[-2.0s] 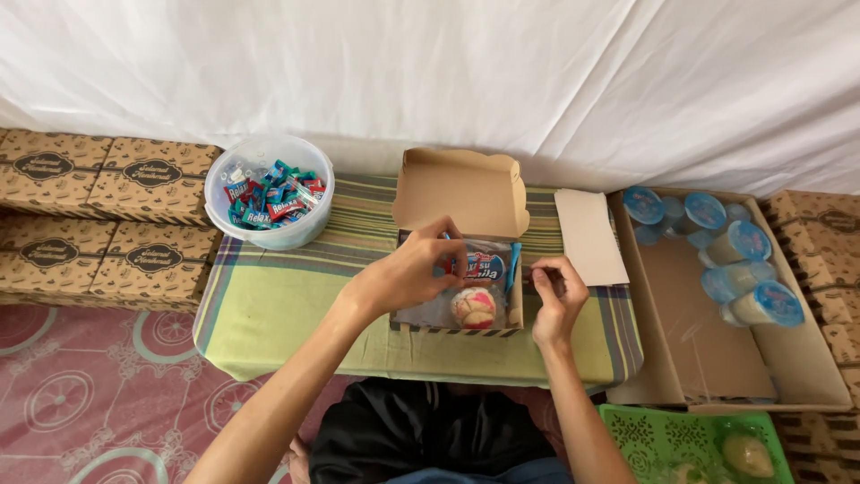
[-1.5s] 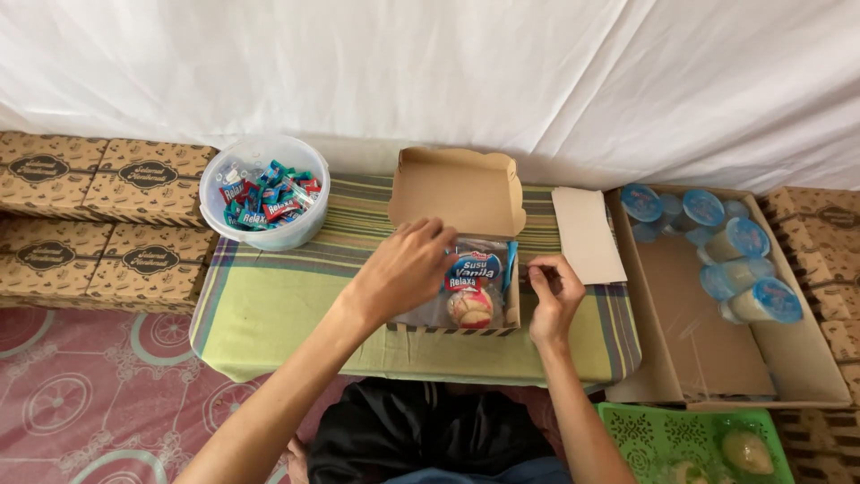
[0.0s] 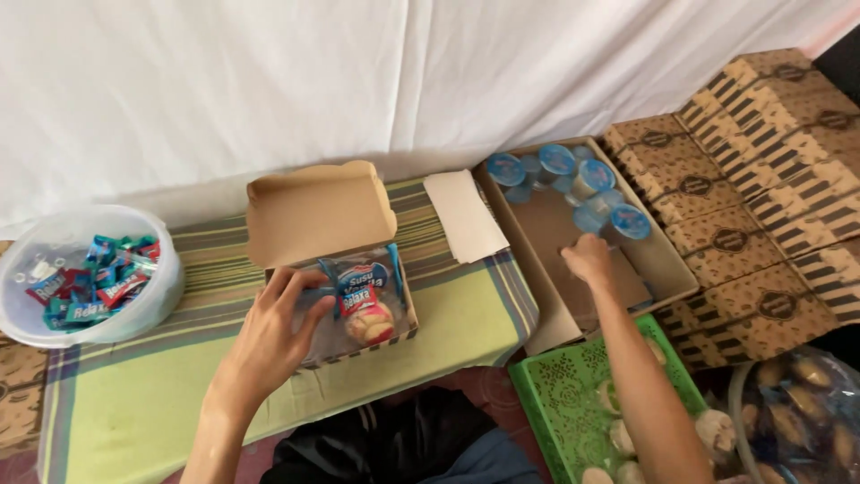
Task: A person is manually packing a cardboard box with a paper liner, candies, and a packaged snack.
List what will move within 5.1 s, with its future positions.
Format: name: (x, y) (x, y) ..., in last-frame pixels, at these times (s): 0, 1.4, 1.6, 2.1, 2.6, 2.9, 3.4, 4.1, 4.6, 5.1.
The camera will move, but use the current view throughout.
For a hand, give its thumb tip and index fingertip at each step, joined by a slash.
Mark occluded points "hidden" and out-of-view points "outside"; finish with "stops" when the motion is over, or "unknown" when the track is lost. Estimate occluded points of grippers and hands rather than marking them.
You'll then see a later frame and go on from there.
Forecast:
printed cardboard snack box: (343, 289) (330, 281) (326, 287) (325, 286) (323, 285) (326, 283) (337, 299) stops
thin clear straw: hidden (312, 260) (300, 241) (297, 265) hidden hidden hidden hidden hidden hidden
blue vanilla snack packet: (360, 278) (343, 287) (342, 300) (319, 309) (319, 309) (319, 309) hidden hidden hidden hidden
left hand: (334, 303)/(329, 284) (276, 302)/(285, 289) (293, 307)/(301, 278) (303, 304)/(315, 279) (254, 265)/(247, 237) (239, 281)/(220, 239) (288, 319)/(244, 247) (273, 367)/(280, 331) (293, 375)/(291, 350) (296, 376)/(299, 357)
right hand: (567, 252)/(571, 254) (332, 254)/(331, 260) (333, 248)/(326, 259) (336, 264)/(337, 281) (390, 204)/(398, 184) (393, 237)/(390, 208) (379, 273)/(374, 237) (415, 316)/(394, 280) (415, 329)/(407, 300) (420, 331)/(406, 314)

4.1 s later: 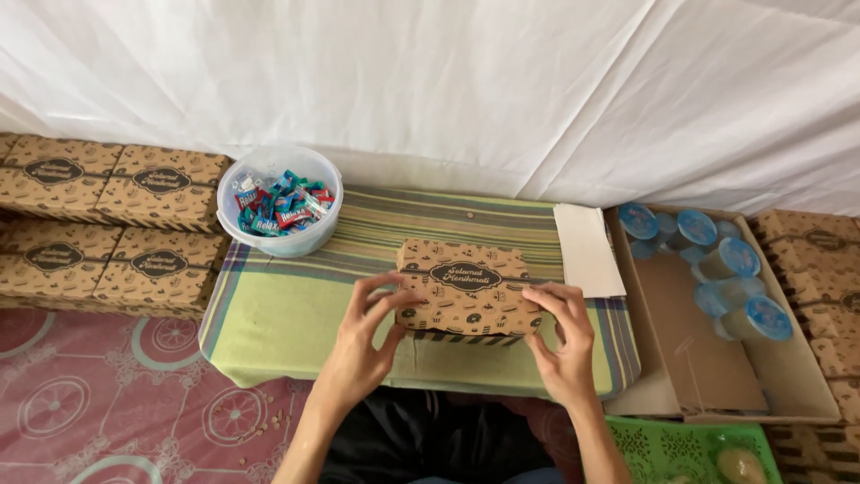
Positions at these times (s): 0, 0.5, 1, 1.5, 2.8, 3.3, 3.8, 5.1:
printed cardboard snack box: (465, 289) (463, 290) (461, 291) (457, 290) (425, 283) (86, 299) outside hidden
left hand: (400, 326)/(420, 296) (412, 339)/(423, 316) (412, 341)/(424, 325) (456, 278)/(441, 237) (393, 351)/(329, 299) (97, 337)/outside outside (157, 287)/(159, 275)
right hand: (527, 329)/(523, 289) (525, 340)/(530, 311) (523, 345)/(520, 324) (472, 291)/(468, 248) (476, 317)/(512, 262) (482, 326)/(475, 294) (516, 322)/(508, 304) (632, 297)/(630, 282)

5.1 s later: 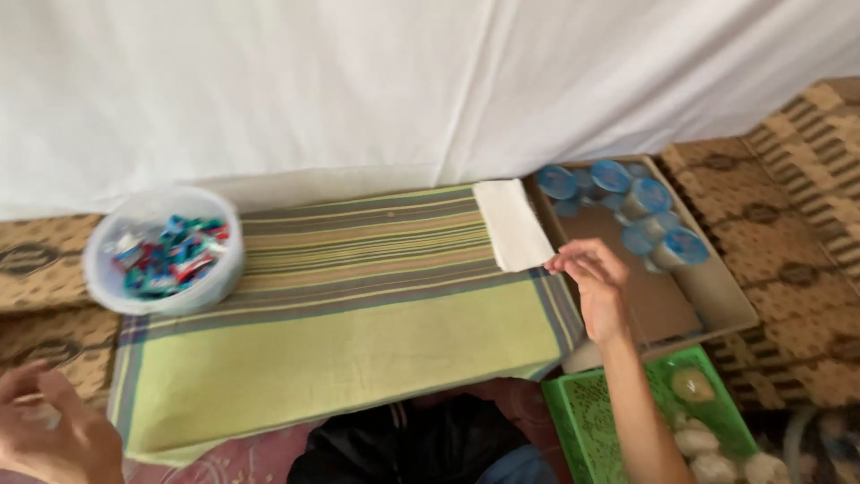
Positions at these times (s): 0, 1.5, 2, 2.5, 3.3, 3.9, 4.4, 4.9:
printed cardboard snack box: hidden outside outside (747, 232) (493, 241) (432, 278) (424, 279) (416, 267)
right hand: (569, 267)/(564, 254) outside outside (696, 273)/(736, 264) (455, 337)/(469, 297) (463, 324)/(496, 263) (462, 329)/(493, 258) (462, 329)/(476, 301)

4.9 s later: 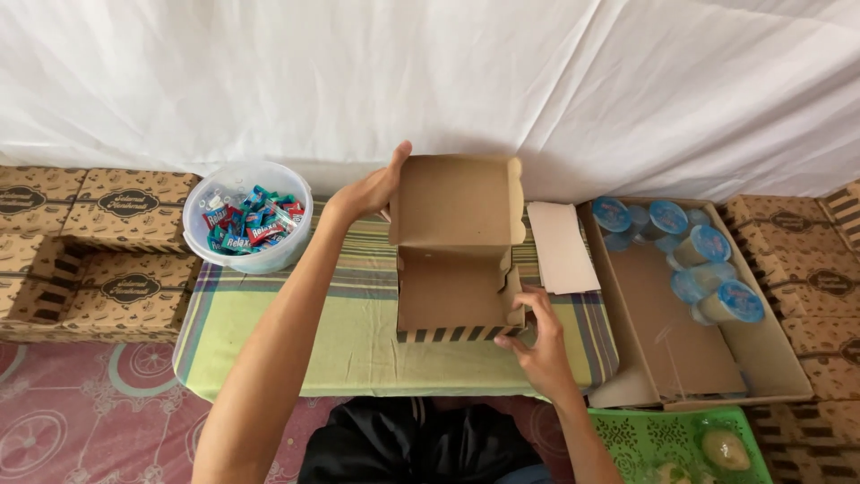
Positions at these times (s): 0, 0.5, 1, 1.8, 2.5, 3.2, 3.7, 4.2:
printed cardboard snack box: (457, 269) (455, 278) (453, 277) (462, 297) (457, 298) (689, 378) outside hidden
left hand: (414, 138)/(414, 166) (397, 184)/(390, 205) (395, 201)/(377, 193) (381, 294)/(409, 267) (406, 355)/(407, 327) (434, 312)/(439, 298) (417, 305)/(418, 297) (407, 307)/(409, 298)
right hand: (490, 334)/(508, 310) (487, 341)/(505, 282) (494, 342)/(513, 279) (517, 301)/(513, 243) (527, 322)/(534, 270) (798, 392)/(777, 362) outside outside

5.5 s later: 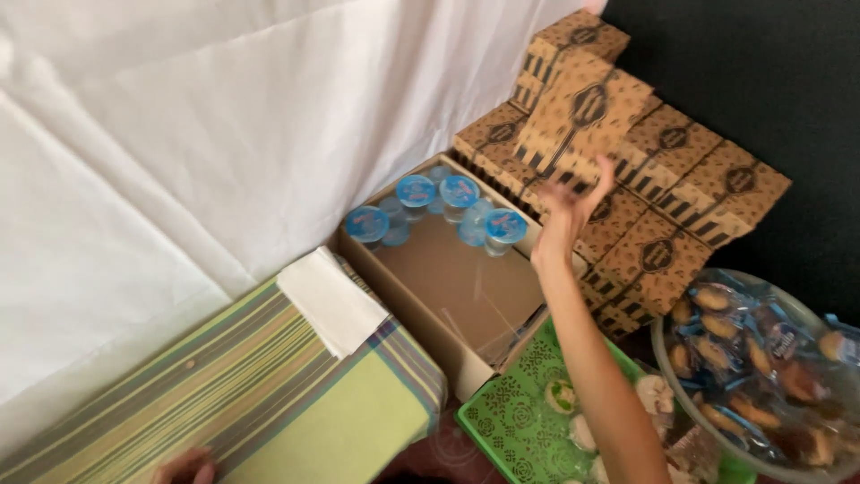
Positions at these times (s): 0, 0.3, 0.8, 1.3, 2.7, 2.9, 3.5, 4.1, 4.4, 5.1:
printed cardboard snack box: (583, 118) (389, 242) outside outside outside outside outside outside stops
white paper liner: (331, 301) (331, 301) (331, 301) (331, 301) (331, 301) (331, 301) (338, 289) (282, 317) (149, 446) (127, 449)
left hand: (211, 461)/(207, 448) outside/(204, 462) outside outside outside/(54, 469) outside/(54, 457) outside outside outside outside
right hand: (538, 197)/(600, 154) (444, 338)/(472, 255) (341, 449)/(276, 370) outside/(277, 359) outside/(253, 383) outside/(249, 387) (368, 302)/(375, 274) (310, 335)/(324, 319) (235, 431)/(236, 406) (179, 446)/(175, 428)

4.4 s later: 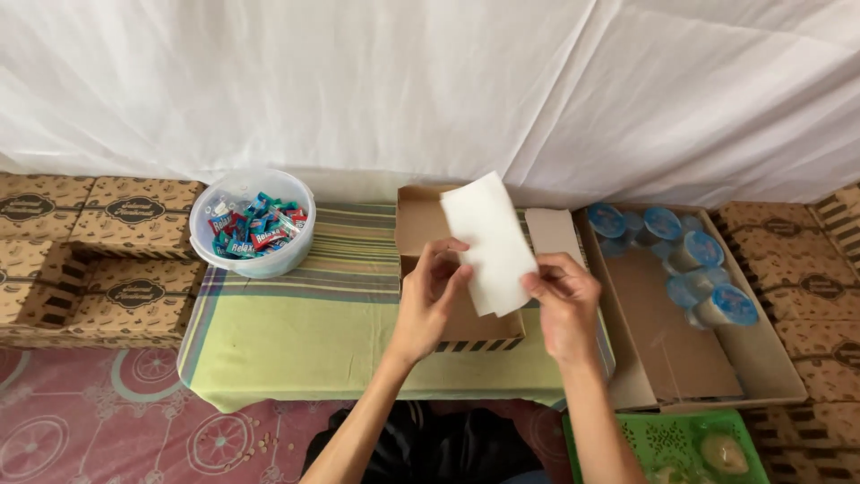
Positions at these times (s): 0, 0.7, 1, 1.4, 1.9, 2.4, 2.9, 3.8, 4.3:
white paper liner: (489, 243) (487, 235) (473, 239) (484, 283) (463, 279) (451, 290) (447, 289) (446, 280) (450, 296)
left hand: (470, 269)/(467, 250) (467, 265)/(443, 194) (431, 248)/(422, 214) (429, 309)/(455, 298) (470, 349)/(468, 303) (457, 349)/(450, 315) (453, 345)/(450, 314) (451, 345)/(436, 325) (456, 342)/(451, 313)
right hand: (519, 274)/(528, 260) (497, 256)/(491, 247) (509, 252)/(508, 242) (520, 228)/(488, 237) (471, 249)/(442, 212) (465, 266)/(433, 241) (459, 269)/(438, 246) (415, 291)/(423, 280) (459, 276)/(451, 259)

